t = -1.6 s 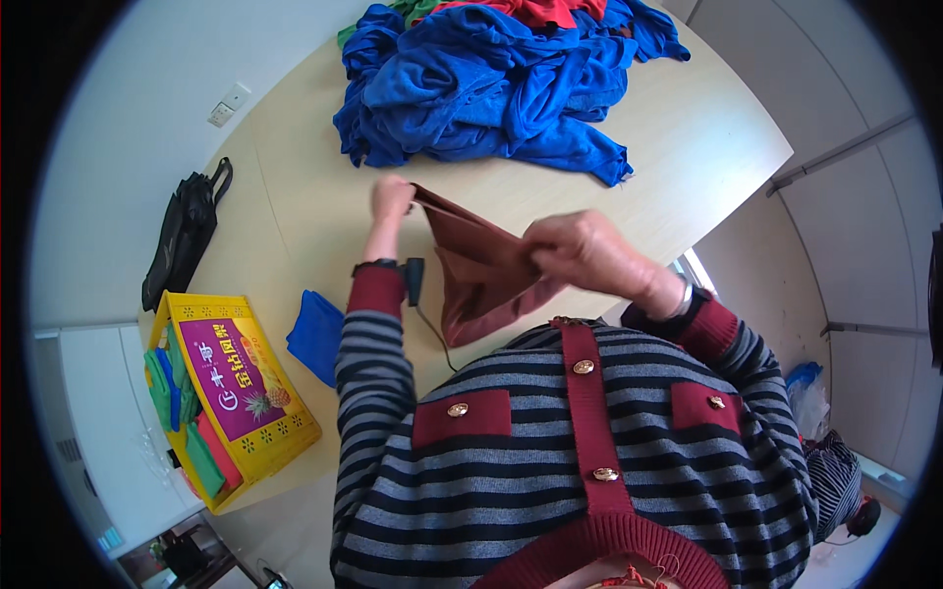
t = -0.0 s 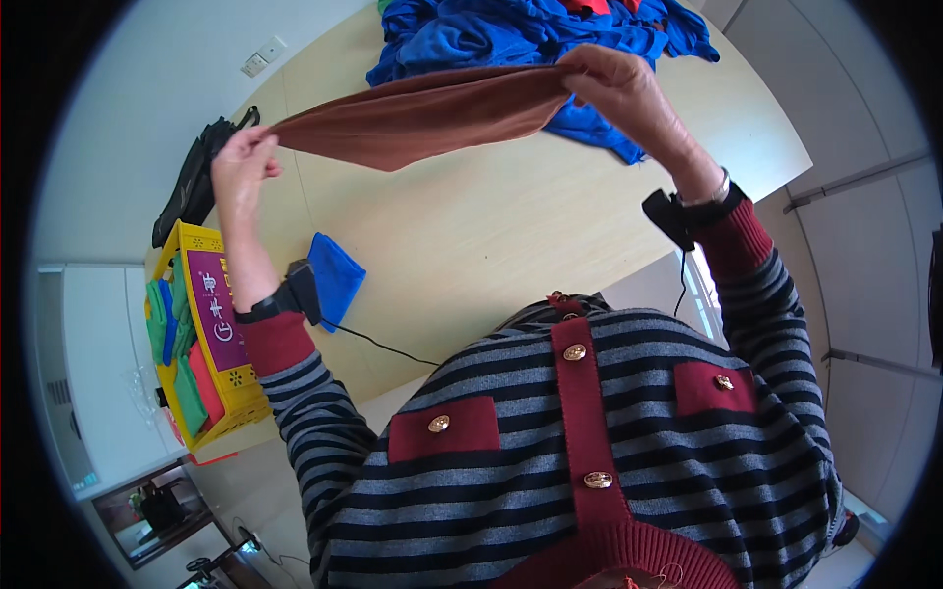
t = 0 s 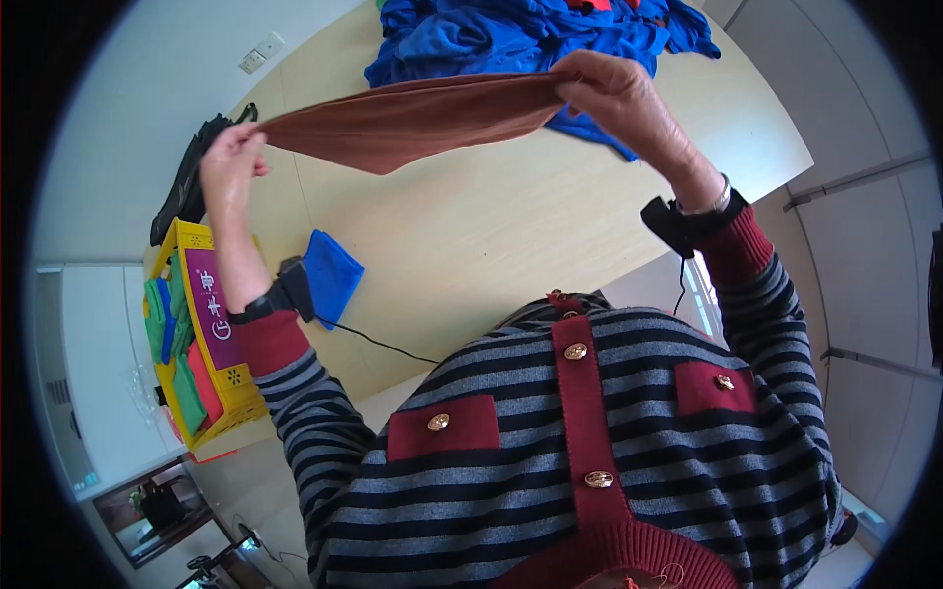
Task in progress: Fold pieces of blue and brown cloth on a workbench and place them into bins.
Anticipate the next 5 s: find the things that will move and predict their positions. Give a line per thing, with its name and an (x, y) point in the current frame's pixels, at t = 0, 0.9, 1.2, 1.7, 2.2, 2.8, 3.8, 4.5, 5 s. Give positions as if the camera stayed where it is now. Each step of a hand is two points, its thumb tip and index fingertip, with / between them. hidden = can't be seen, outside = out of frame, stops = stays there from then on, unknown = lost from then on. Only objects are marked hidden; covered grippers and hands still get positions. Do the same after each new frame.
brown cloth: (413, 121) (500, 208) (501, 207) (499, 198) (491, 203) (496, 209) (501, 220) (490, 218) (487, 215)
left hand: (266, 128)/(267, 120) (468, 284)/(457, 266) (480, 296)/(466, 271) (440, 266)/(436, 260) (417, 251)/(418, 245) (420, 277)/(425, 270) (419, 214)/(411, 212) (458, 241)/(428, 219) (436, 238)/(409, 234)
right hand: (568, 78)/(557, 74) (599, 254)/(598, 261) (597, 225)/(592, 233) (599, 182)/(591, 182) (584, 181)/(577, 180) (601, 223)/(596, 220) (569, 176)/(573, 170) (544, 203)/(535, 172) (516, 221)/(509, 188)

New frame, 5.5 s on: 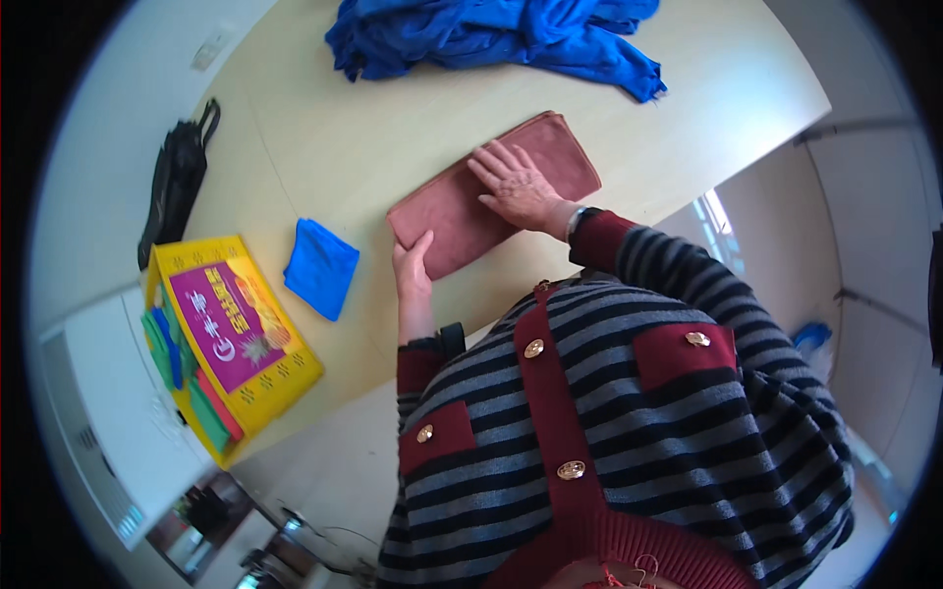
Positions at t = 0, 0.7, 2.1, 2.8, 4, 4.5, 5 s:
brown cloth: (486, 199) (551, 164) (503, 184) (297, 273) (193, 284) (132, 329) (148, 324)
folded blue cloth: (321, 267) (321, 267) (321, 267) (321, 267) (225, 299) (140, 322) (149, 338)
left hand: (432, 231)/(416, 217) (514, 160)/(502, 144) (491, 186)/(473, 186) (310, 282)/(313, 274) (195, 293)/(197, 283) (142, 338)/(147, 326) (163, 325)/(176, 326)
right hand: (486, 195)/(476, 159) (524, 219)/(510, 191) (530, 167)/(534, 132) (529, 194)/(516, 170) (535, 190)/(523, 168) (541, 184)/(530, 163) (546, 178)/(539, 155)

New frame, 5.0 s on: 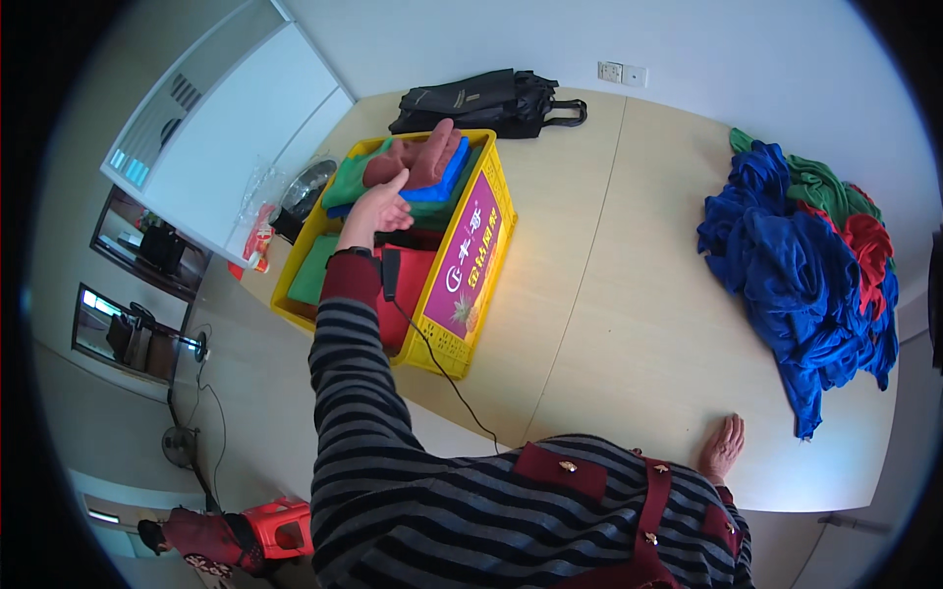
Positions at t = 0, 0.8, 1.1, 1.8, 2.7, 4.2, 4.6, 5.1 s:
brown cloth: (415, 159) (435, 170) (432, 169) (436, 160) (410, 156) stops
folded blue cloth: (439, 180) (435, 202) stops
large blue towel: hidden hidden hidden hidden (777, 268) (777, 268) (789, 270) (781, 244)
left hand: (404, 173)/(407, 190) (441, 164)/(421, 156) (468, 164)/(452, 147) (432, 153)/(432, 143) (767, 369)/(771, 343) (741, 362)/(738, 360) (796, 283)/(787, 264) (800, 186)/(794, 169)
right hand: (721, 433)/(731, 417) (721, 434)/(731, 419) (722, 432)/(732, 418) (721, 436)/(731, 421) (754, 459)/(767, 444) (848, 429)/(847, 430) (785, 446)/(797, 429) (798, 418)/(802, 409)

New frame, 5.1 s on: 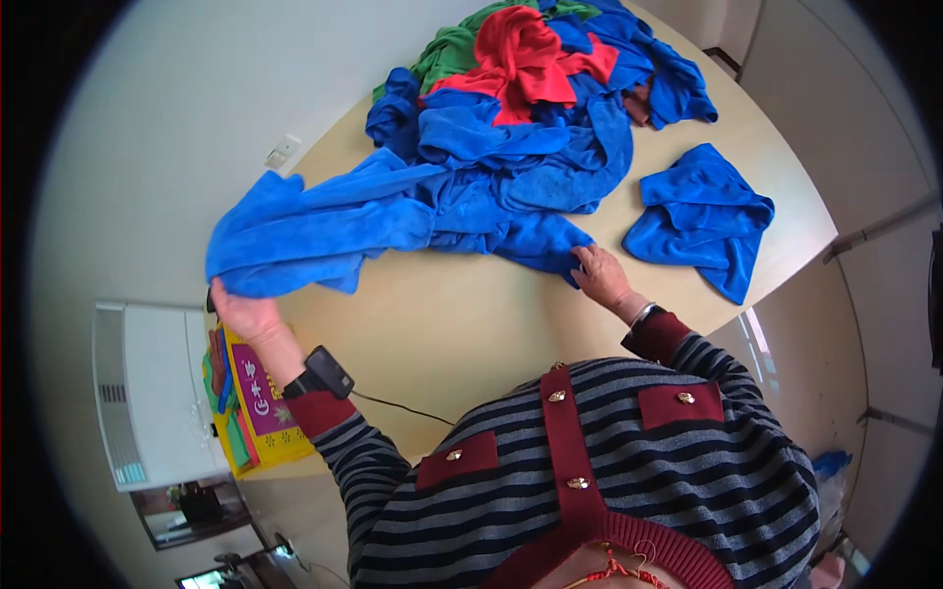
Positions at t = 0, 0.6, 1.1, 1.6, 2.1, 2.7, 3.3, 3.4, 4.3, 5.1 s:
large blue towel: (332, 224) (284, 343) (302, 374) (291, 382) (315, 297) (363, 321) (485, 300) (486, 297) (358, 343) (527, 336)
left hand: (216, 272)/(228, 241) (171, 398)/(166, 343) (180, 383)/(191, 343) (188, 409)/(194, 383) (211, 354)/(214, 337) (212, 343)/(211, 336) (429, 343)/(417, 346) (427, 341)/(419, 343) (201, 399)/(196, 399) (323, 453)/(325, 446)
right hand: (577, 273)/(575, 258) (425, 275)/(407, 245) (462, 210)/(456, 203) (446, 349)/(441, 336) (510, 37)/outside (684, 213)/(670, 185) (653, 249)/(646, 234) (656, 252)/(649, 237) (813, 165)/(807, 132) (678, 349)/(682, 321)

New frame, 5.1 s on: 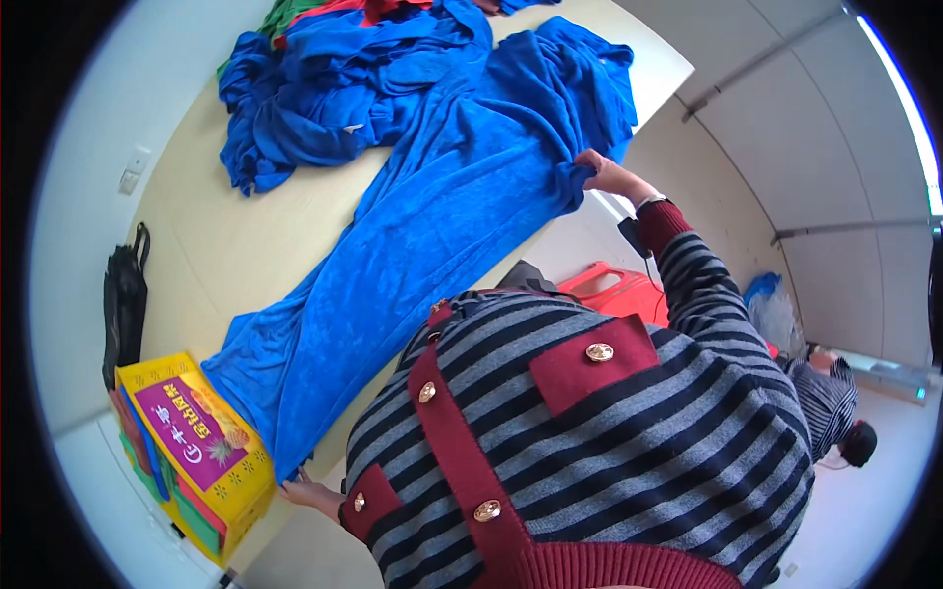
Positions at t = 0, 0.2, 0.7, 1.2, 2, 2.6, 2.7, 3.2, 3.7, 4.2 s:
large blue towel: (435, 228) (437, 218) (429, 218) (393, 201) (361, 280) (358, 272) (357, 271) (378, 259) (381, 255) (369, 256)
left hand: (281, 474)/(279, 465) (275, 464)/(272, 458) (249, 471)/(251, 468) (236, 389)/(230, 385) (397, 326)/(383, 334) (414, 311)/(406, 307) (373, 308)/(367, 301) (352, 302)/(348, 298) (344, 339)/(340, 336) (323, 266)/(318, 260)
right hand: (584, 186)/(577, 164) (579, 184)/(569, 168) (616, 157)/(612, 149) (394, 263)/(376, 265) (420, 268)/(403, 249) (360, 282)/(359, 271) (359, 278)/(360, 273) (368, 218)/(365, 212) (340, 198)/(340, 196) (301, 199)/(304, 197)

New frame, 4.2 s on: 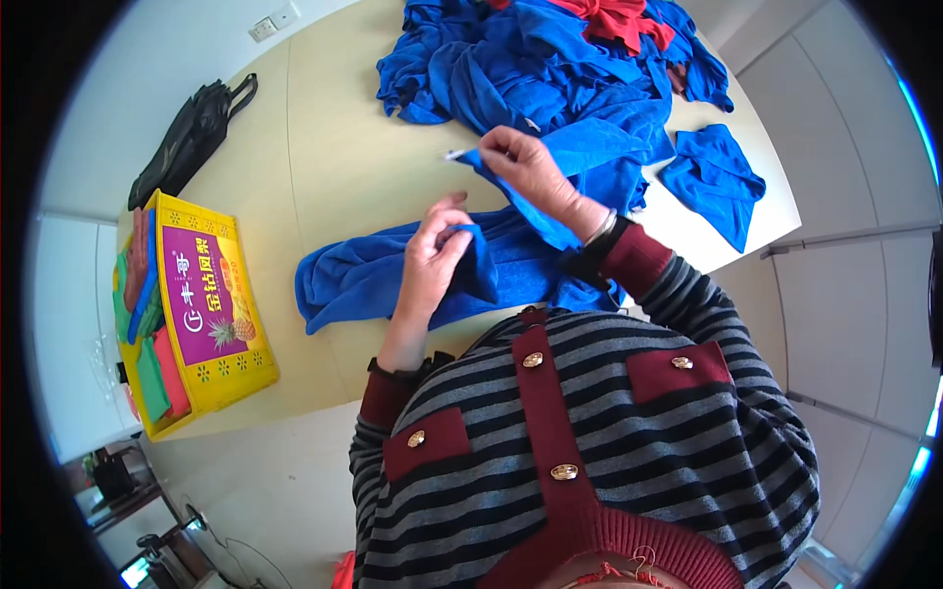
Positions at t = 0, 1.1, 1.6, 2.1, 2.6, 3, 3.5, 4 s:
large blue towel: (516, 250) (539, 288) (574, 282) (659, 285) (675, 273) (686, 282) (675, 270) (621, 314)
left hand: (468, 234)/(466, 226) (435, 223)/(438, 216) (232, 197)/(233, 186) (436, 7)/outside (665, 76)/(665, 59) (672, 84)/(660, 62) (666, 96)/(633, 49) (539, 147)/(485, 111)
right hand: (478, 159)/(477, 159) (447, 208)/(454, 199) (692, 2)/outside (756, 14)/(726, 0) (697, 82)/(670, 57) (708, 77)/(688, 57) (691, 101)/(668, 71) (576, 171)/(542, 132)

